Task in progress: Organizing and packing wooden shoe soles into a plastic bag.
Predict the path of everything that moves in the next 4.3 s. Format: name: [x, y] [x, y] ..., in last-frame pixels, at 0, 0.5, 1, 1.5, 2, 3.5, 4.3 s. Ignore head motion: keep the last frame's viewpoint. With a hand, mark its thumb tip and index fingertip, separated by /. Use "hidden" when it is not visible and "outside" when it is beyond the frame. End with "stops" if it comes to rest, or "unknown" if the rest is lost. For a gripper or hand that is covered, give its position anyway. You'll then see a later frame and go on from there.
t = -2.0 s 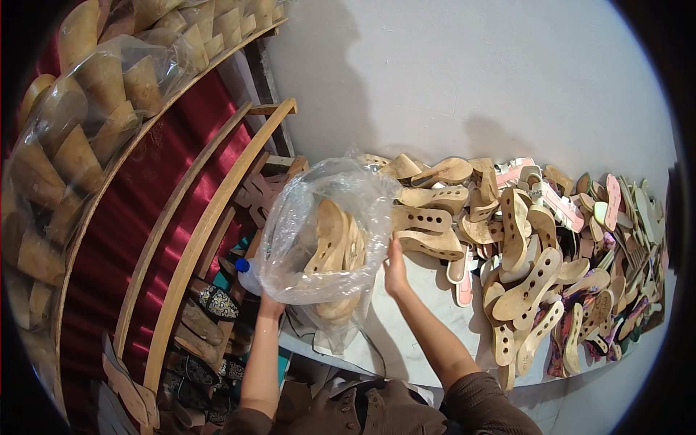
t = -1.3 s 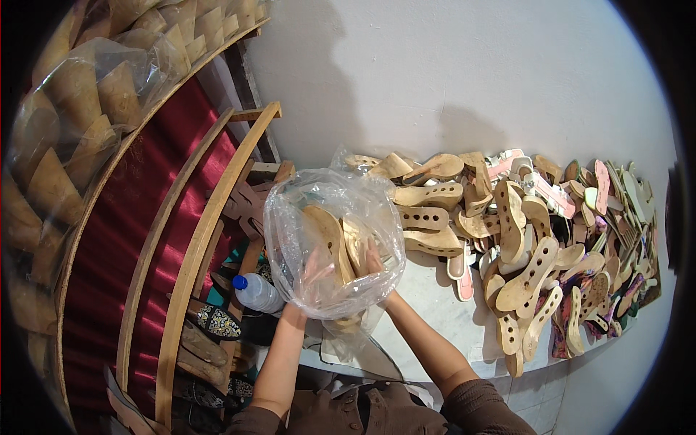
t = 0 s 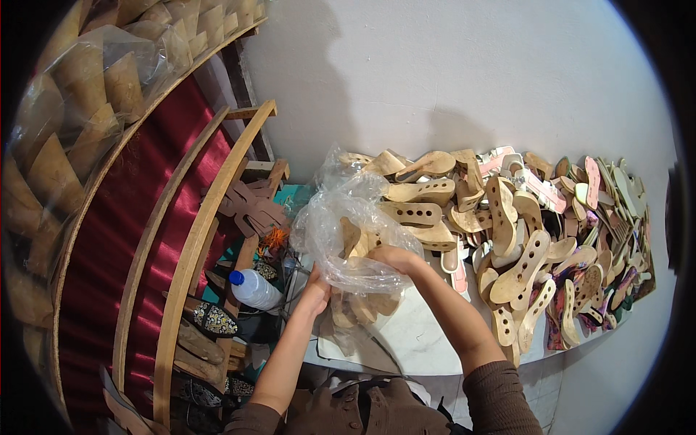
clear plastic bag: [353, 248] [366, 246] [376, 253] [390, 261] [408, 267] [394, 277] [387, 268]
nested pair of tan wooden soles: [372, 266] [382, 257] [391, 256] [449, 257] [459, 309] [466, 296] [466, 296]
nested pair of pale wooden soles: [348, 256] [352, 256] [352, 288] [394, 267] [410, 265] [373, 277] [389, 257]
left hand: [335, 267]/[331, 253] [342, 268]/[335, 252] [332, 258]/[331, 246] [377, 284]/[356, 240] [381, 299]/[358, 259] [350, 305]/[337, 288] [348, 304]/[348, 293]
right hand: [363, 262]/[365, 264] [355, 244]/[359, 249] [378, 240]/[393, 223] [478, 256]/[458, 236] [470, 312]/[469, 302] [370, 321]/[366, 309] [360, 304]/[360, 286]

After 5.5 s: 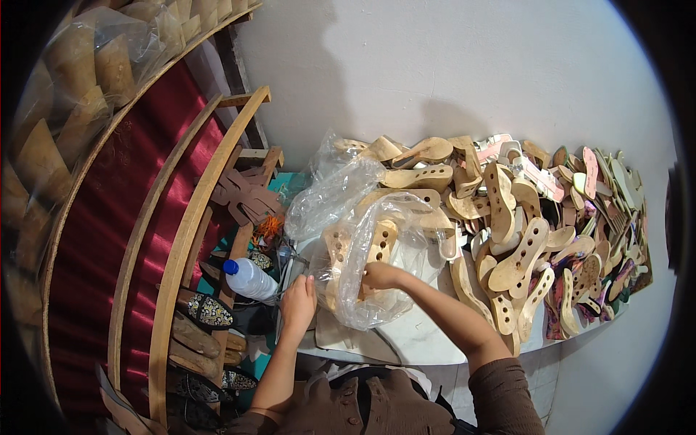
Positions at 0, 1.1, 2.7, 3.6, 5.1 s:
clear plastic bag: [372, 261] [365, 270] [409, 271] [409, 271] [388, 269]
nested pair of tan wooden soles: [464, 286] [464, 286] [458, 298] [477, 256] [396, 261]
nested pair of pale wooden soles: [377, 256] [355, 282] [335, 278] stops
left hand: [311, 278]/[306, 287] [367, 339]/[369, 329] [460, 327]/[467, 309] [483, 320]/[452, 274] [348, 285]/[325, 233]
right hand: [360, 280]/[357, 274] [363, 292]/[346, 288] [458, 300]/[462, 280] [474, 274]/[487, 236] [398, 265]/[383, 258]

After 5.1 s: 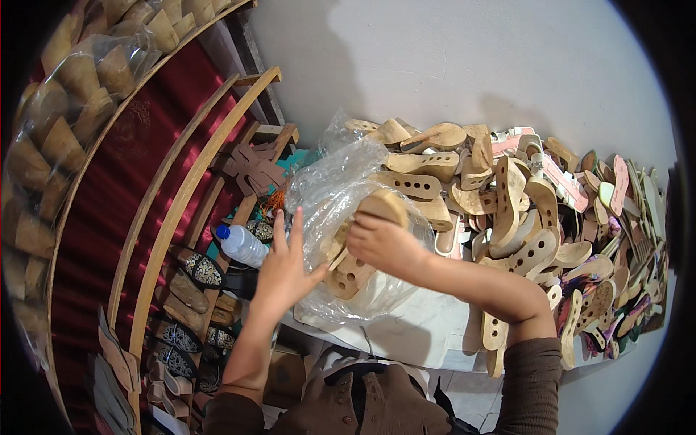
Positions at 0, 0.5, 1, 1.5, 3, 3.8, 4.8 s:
clear plastic bag: [353, 252] [348, 259] [342, 255] [348, 252] [351, 255] [334, 241] [364, 249]
nested pair of tan wooden soles: [364, 246] [345, 266] [347, 262] [349, 261] [358, 243] stops
left hand: [312, 262]/[291, 208] [288, 267]/[286, 216] [275, 255]/[270, 213] [279, 253]/[277, 215] [334, 334]/[347, 300] [309, 327]/[312, 305] [270, 200]/[284, 190]
right hand: [371, 251]/[356, 241] [352, 273]/[339, 266] [350, 267]/[342, 258] [349, 271]/[337, 263] [396, 209]/[403, 189] [381, 175]/[381, 166] [435, 210]/[438, 200]

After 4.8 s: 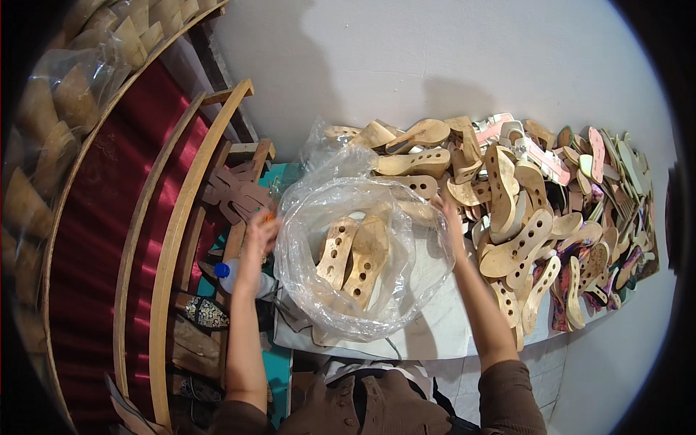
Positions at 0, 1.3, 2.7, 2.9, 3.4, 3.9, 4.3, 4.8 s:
wooden sole with holes: hidden hidden [493, 291] [485, 291] [443, 287] [421, 297] [417, 300] [415, 301]
wooden sole with holes and a knot: [519, 246] [519, 246] [519, 246] [519, 246] [519, 246] [519, 246] [500, 256] [493, 255]
left hand: [264, 229]/[273, 215] [318, 269]/[312, 227] [477, 307]/[471, 296] [482, 304]/[475, 295] [427, 300]/[423, 291] [398, 311]/[400, 303] [418, 312]/[405, 298] [413, 322]/[406, 302]
right hand: [429, 208]/[427, 197] [345, 327]/[338, 299] [487, 307]/[493, 283] [481, 319]/[482, 293] [431, 332]/[433, 302] [411, 348]/[403, 327] [482, 274]/[473, 257] [474, 265]/[455, 252]

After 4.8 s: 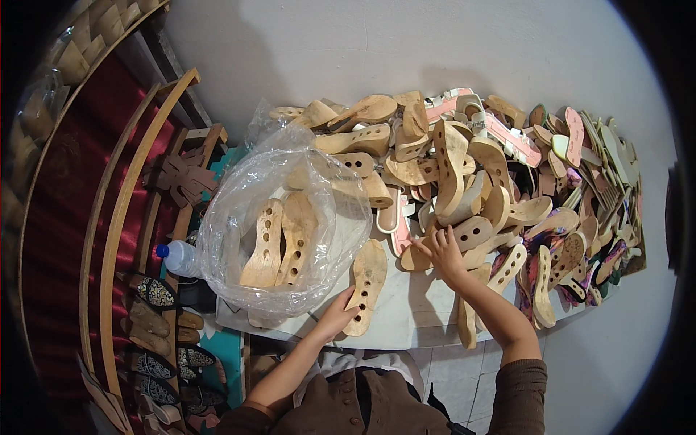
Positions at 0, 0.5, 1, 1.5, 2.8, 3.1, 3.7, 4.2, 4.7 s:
wooden sole with holes and a knot: [446, 244] [427, 269] [368, 294] [363, 297] [361, 298] [360, 297] [371, 295] [380, 299] [384, 301]
left hand: [360, 309]/[356, 286] [346, 298]/[347, 287] [340, 282]/[350, 279] [360, 292]/[360, 279] [355, 310]/[348, 289] [351, 309]/[344, 283] [359, 302]/[358, 283] [365, 291]/[366, 285] [367, 291]/[368, 285]
right hand: [434, 253]/[413, 237] [427, 276]/[394, 264] [373, 307]/[338, 304] [393, 298]/[364, 293] [380, 293]/[355, 300] [380, 298]/[354, 314] [389, 294]/[400, 261] [369, 289]/[371, 281] [377, 288]/[372, 281]

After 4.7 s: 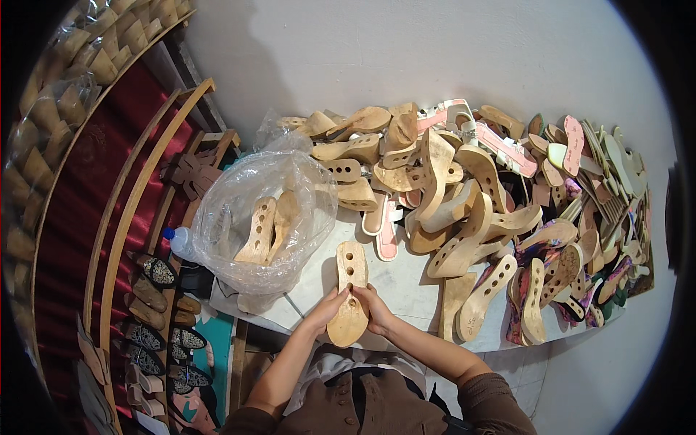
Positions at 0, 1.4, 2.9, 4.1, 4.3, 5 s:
wooden sole with holes: hidden [369, 284] [349, 296] hidden hidden [346, 280]
wooden sole with holes and a knot: [350, 294] [339, 281] [372, 287] [350, 290] [354, 289] [388, 257]
left hand: [347, 290]/[351, 286] [358, 283]/[334, 231] [378, 310]/[386, 306] [330, 296]/[329, 284] [340, 290]/[346, 290] [307, 259]/[317, 250]
right hand: [355, 287]/[354, 282] [359, 298]/[379, 281] [392, 305]/[380, 288] [366, 303]/[375, 285] [359, 289]/[365, 281] [387, 247]/[365, 250]

